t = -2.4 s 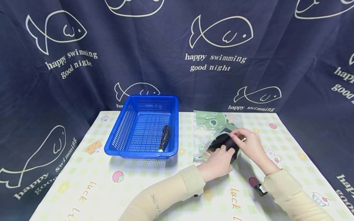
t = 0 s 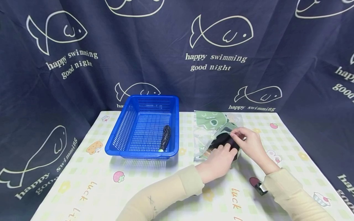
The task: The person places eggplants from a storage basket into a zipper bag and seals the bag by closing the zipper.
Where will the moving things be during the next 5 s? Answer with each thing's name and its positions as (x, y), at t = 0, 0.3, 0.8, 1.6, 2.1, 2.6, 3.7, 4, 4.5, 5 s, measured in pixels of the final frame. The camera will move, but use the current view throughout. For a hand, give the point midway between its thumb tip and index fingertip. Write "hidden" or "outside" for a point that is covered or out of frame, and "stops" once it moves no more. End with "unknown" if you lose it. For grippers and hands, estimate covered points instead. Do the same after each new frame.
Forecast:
wrinkled dark eggplant with green stem: (165, 138) (165, 138) (165, 138) (165, 138) (165, 138) (165, 139) (163, 134) (163, 133) (163, 133) (160, 132)
left hand: (236, 158) (233, 156) (228, 148) (190, 118) (176, 120) (169, 135) (166, 130) (167, 130) (165, 130) (164, 128)
right hand: (235, 134) (236, 135) (237, 134) (243, 137) (246, 137) stops

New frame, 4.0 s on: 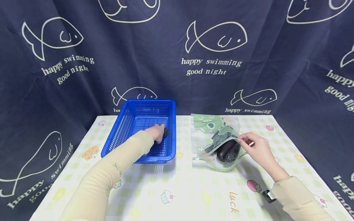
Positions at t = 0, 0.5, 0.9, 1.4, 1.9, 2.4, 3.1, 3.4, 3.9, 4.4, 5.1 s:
wrinkled dark eggplant with green stem: (160, 137) (160, 137) (157, 135) (157, 131) (158, 128) (161, 125) (173, 125) (178, 127) (195, 139) (209, 149) (224, 157)
left hand: (164, 134) (162, 133) (161, 131) (162, 130) (166, 126) (169, 121) (182, 122) (187, 125) (204, 136) (219, 148) (230, 157)

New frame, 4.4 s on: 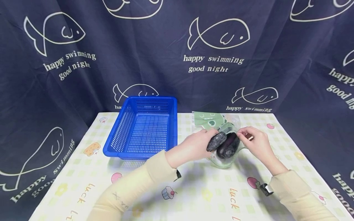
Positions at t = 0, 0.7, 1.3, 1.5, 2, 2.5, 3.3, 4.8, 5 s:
wrinkled dark eggplant with green stem: (211, 146) (226, 155) (229, 153) (229, 153) (234, 150) stops
left hand: (220, 146) (231, 154) (232, 155) (233, 154) (238, 153) (239, 152) (235, 155) (232, 166) (234, 163)

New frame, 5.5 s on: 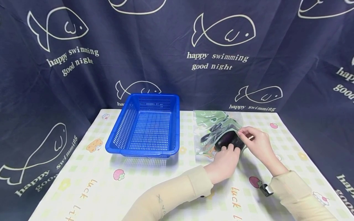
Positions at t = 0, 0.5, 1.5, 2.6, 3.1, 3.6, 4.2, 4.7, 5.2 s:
left hand: (239, 158) (242, 152) (239, 155) (205, 151) (201, 151) stops
right hand: (243, 133) (243, 133) (244, 132) (249, 138) (254, 147) (254, 154) (253, 161) (249, 162) (244, 160)

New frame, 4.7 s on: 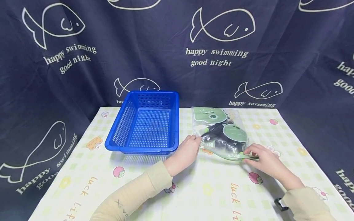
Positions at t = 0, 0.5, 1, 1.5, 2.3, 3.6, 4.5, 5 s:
left hand: (202, 145) (202, 146) (202, 145) (202, 145) (204, 143) (209, 142) (212, 146) (211, 149)
right hand: (248, 159) (244, 157) (225, 152) (209, 147) (208, 143) (220, 147) (228, 149) (230, 149)

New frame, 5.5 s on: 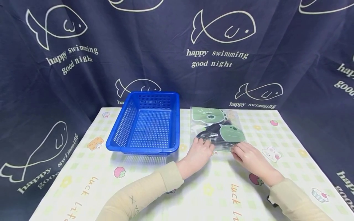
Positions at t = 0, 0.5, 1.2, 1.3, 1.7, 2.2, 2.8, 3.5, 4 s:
right hand: (237, 152) (241, 155) (244, 152) (244, 152) (247, 155) (251, 153) (247, 152) (249, 155) (256, 156)

